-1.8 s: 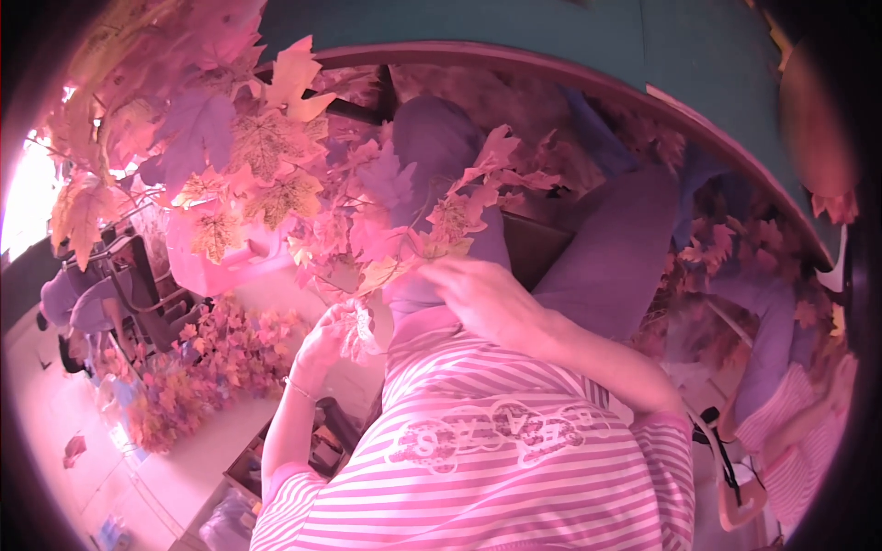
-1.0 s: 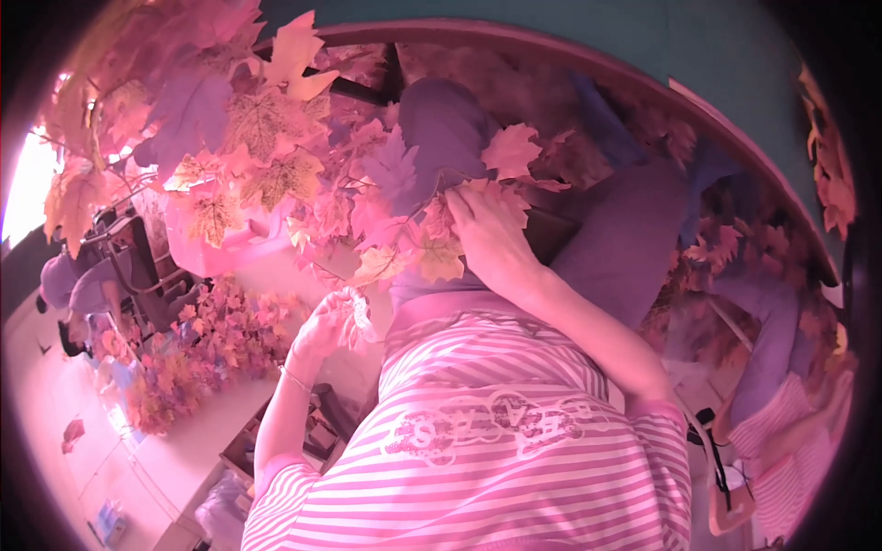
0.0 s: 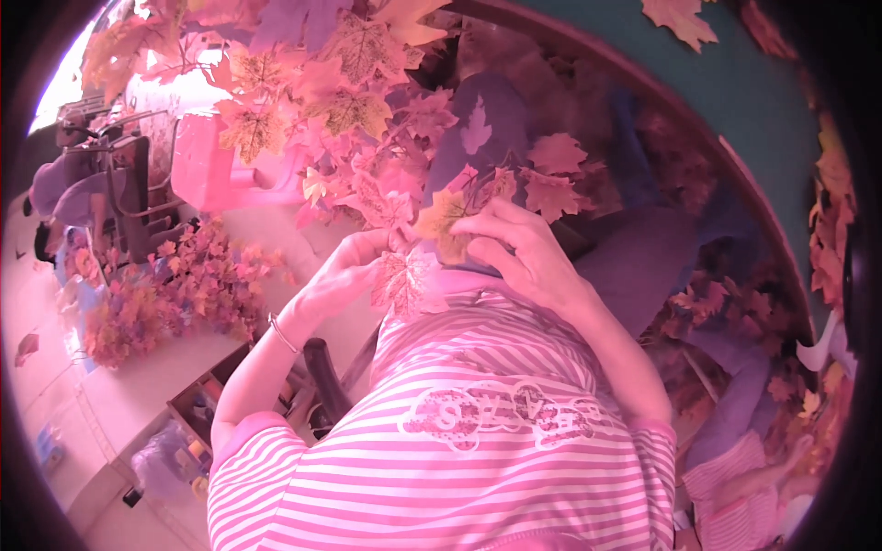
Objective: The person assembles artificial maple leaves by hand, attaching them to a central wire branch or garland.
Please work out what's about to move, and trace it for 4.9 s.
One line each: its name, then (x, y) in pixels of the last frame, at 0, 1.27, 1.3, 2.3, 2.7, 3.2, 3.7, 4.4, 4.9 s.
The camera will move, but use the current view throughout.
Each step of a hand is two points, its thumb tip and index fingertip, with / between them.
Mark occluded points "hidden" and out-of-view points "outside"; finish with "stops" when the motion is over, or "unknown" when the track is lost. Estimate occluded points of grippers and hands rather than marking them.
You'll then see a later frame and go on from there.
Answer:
artificial maple leaf garland: (413, 214) (609, 168) (612, 163) (637, 167) (642, 182) (657, 198) (665, 196) (657, 200) (606, 195)
pink and purple leaf pair: hidden hidden hidden (636, 300) (628, 311) (635, 305) (644, 304) (649, 302) (616, 254)
left hand: (395, 264)/(403, 259) (593, 203)/(611, 186) (598, 204)/(616, 187) (626, 233)/(626, 229) (641, 220)/(639, 237) (637, 243)/(630, 237) (652, 231)/(648, 225) (648, 248)/(648, 235) (581, 241)/(584, 227)

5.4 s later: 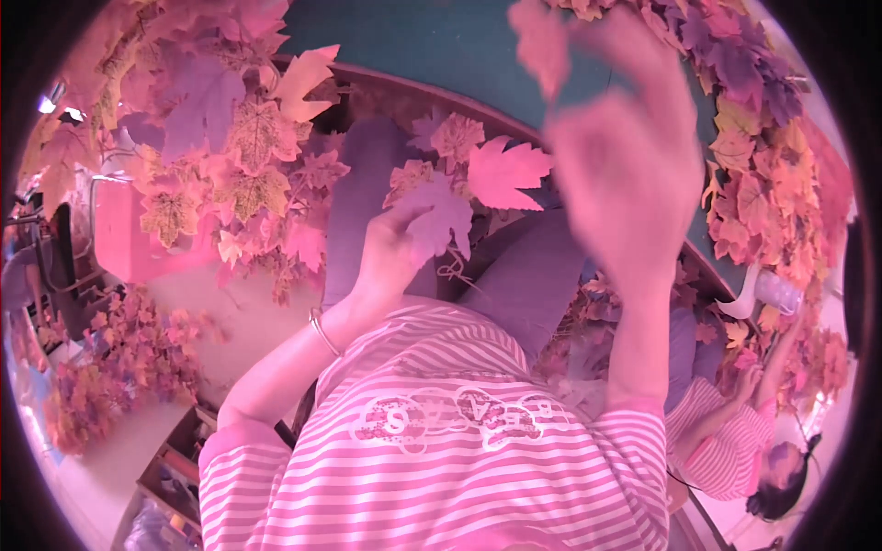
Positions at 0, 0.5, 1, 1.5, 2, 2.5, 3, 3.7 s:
artificial maple leaf garland: (441, 186) (467, 196) (488, 205) (486, 204) (484, 197) (490, 195) (505, 206) (524, 208)
pink and purple leaf pair: (471, 193) (461, 175) (469, 184) (465, 182) (468, 172) (476, 173) (493, 184) (527, 182)
orange maple leaf pair: (544, 48) (491, 356) (499, 285) (505, 279) (502, 275) (506, 275) (510, 283) (526, 268)
left hand: (440, 231)/(441, 211) (442, 216)/(448, 202) (463, 232)/(468, 213) (462, 233)/(466, 208) (467, 227)/(465, 206) (475, 228)/(474, 205) (484, 238)/(497, 229) (490, 273)/(502, 268)
right hand: (574, 121)/(583, 125) (493, 343)/(502, 330) (492, 256)/(498, 247) (493, 246)/(494, 243) (494, 245)/(493, 239) (502, 244)/(503, 238) (501, 245)/(506, 238) (533, 225)/(538, 216)

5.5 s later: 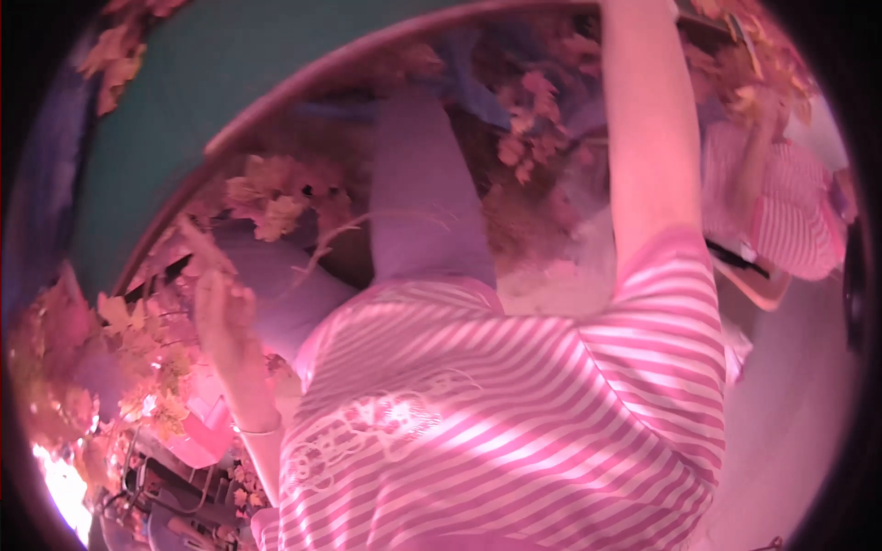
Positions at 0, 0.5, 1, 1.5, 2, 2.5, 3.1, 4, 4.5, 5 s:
artificial maple leaf garland: (255, 227) (224, 284) (224, 248) (217, 255) (248, 277) (266, 210) (282, 230) (250, 237) (254, 253) (252, 261)
pink and purple leaf pair: hidden hidden (192, 246) (189, 256) (211, 275) (246, 212) (228, 236) (219, 258) (219, 282) (192, 273)
veined orange maple leaf pair: hidden (318, 191) (310, 297) (308, 298) hidden hidden hidden hidden hidden hidden
yellow maple leaf pair: outside outside outside outside outside outside outside (313, 292) (334, 284) (330, 280)
left hand: (214, 277)/(214, 271) (218, 319)/(215, 308) (258, 289)/(264, 288) (260, 284)/(265, 287) (280, 337)/(281, 332) (290, 289)/(302, 274) (293, 281)/(303, 252) (282, 261)/(296, 253) (278, 281)/(284, 261) (272, 279)/(278, 270)

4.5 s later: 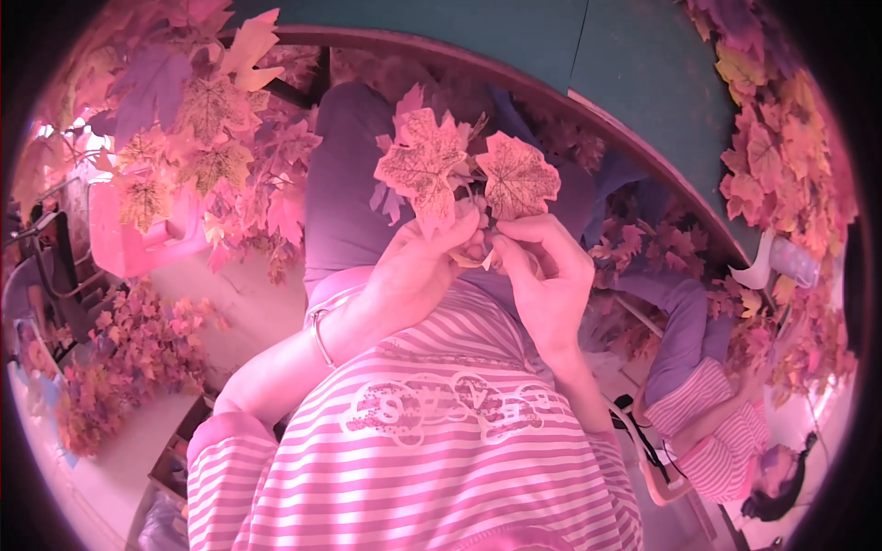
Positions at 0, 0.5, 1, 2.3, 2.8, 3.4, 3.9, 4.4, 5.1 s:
artificial maple leaf garland: (462, 172) (456, 175) (472, 188) (461, 151) (467, 172) (484, 144) (504, 152) (551, 181) (513, 153)
pink and purple leaf pair: (397, 152) (389, 116) (396, 130) hidden hidden hidden hidden hidden hidden
yellow maple leaf pair: (480, 258) (481, 252) (490, 259) (474, 175) (470, 179) (507, 176) (486, 161) (599, 275) (566, 190)
left hand: (461, 214)/(475, 205) (465, 209)/(470, 207) (451, 238)/(459, 229) (443, 192)/(453, 184) (450, 205)/(464, 188) (477, 199)/(491, 191) (477, 192)/(492, 192) (481, 216)/(495, 219) (491, 192)/(508, 194)

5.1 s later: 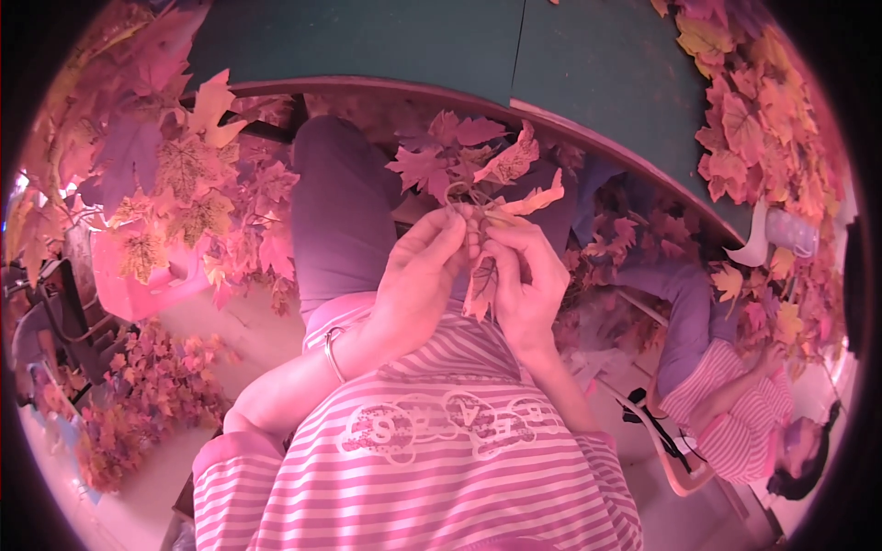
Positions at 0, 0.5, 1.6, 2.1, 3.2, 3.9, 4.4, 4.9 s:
artificial maple leaf garland: (469, 172) (463, 170) (461, 171) (468, 175) (481, 191) (489, 194) (503, 187) (507, 189)
yellow maple leaf pair: (531, 200) (533, 194) (542, 201) (549, 210) (564, 212) (576, 209) (580, 171) (584, 171)
red maple leaf pair: (481, 287) (475, 288) (477, 293) (478, 295) (515, 314) (525, 300) (533, 260) (522, 254)
left hand: (451, 215)/(469, 214) (449, 216)/(467, 212) (460, 223)/(474, 216) (473, 231)/(488, 227) (487, 237)/(510, 238) (489, 230)/(511, 231) (494, 268)/(520, 260) (482, 268)/(485, 267)
right hand: (491, 240)/(494, 232) (492, 242)/(492, 233) (493, 245)/(502, 233) (497, 246)/(505, 234) (514, 266)/(517, 247) (527, 243)/(523, 229) (539, 216)/(532, 202) (539, 213)/(535, 202)

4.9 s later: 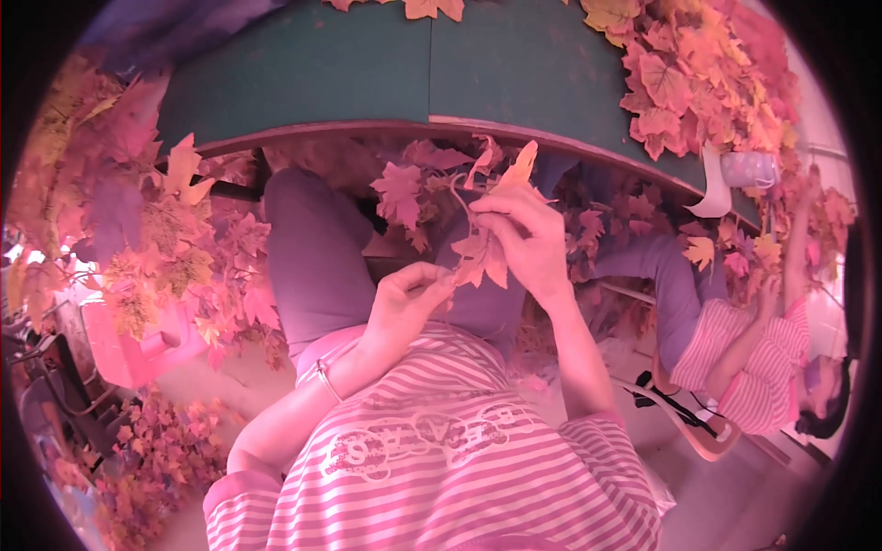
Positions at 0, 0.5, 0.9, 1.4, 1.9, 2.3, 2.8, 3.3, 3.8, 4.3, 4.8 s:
artificial maple leaf garland: (455, 200) (466, 201) (439, 189) (433, 192) (426, 198) (414, 195) (415, 195) (429, 187) (412, 191) (401, 194) (398, 204)
yellow maple leaf pair: (520, 165) (520, 178) (439, 161) (465, 168) (458, 189) (445, 175) (426, 171) (403, 166) (370, 186) (368, 216) (370, 229)
red maple leaf pair: (480, 255) (476, 254) (442, 214) (435, 221) (429, 222) (423, 211) (437, 212) (461, 197) (441, 186) (429, 178) (415, 174)
pink and purple leaf pair: hidden outside outside outside outside outside (381, 110) (484, 316) (469, 320) (472, 325) (476, 327)
left hand: (447, 279)/(452, 277) (455, 289)/(459, 292) (420, 259)/(423, 261) (421, 262)/(420, 256) (413, 255)/(413, 247) (408, 249)/(410, 239) (438, 252)/(435, 246) (445, 263)/(453, 256) (441, 262)/(451, 253) stops
right hand: (488, 213)/(480, 204) (479, 222)/(480, 209) (673, 65)/(679, 64) (684, 51)/(691, 64) outside outside (405, 92)/(414, 90) (480, 277)/(484, 266) (469, 282)/(471, 273) stops

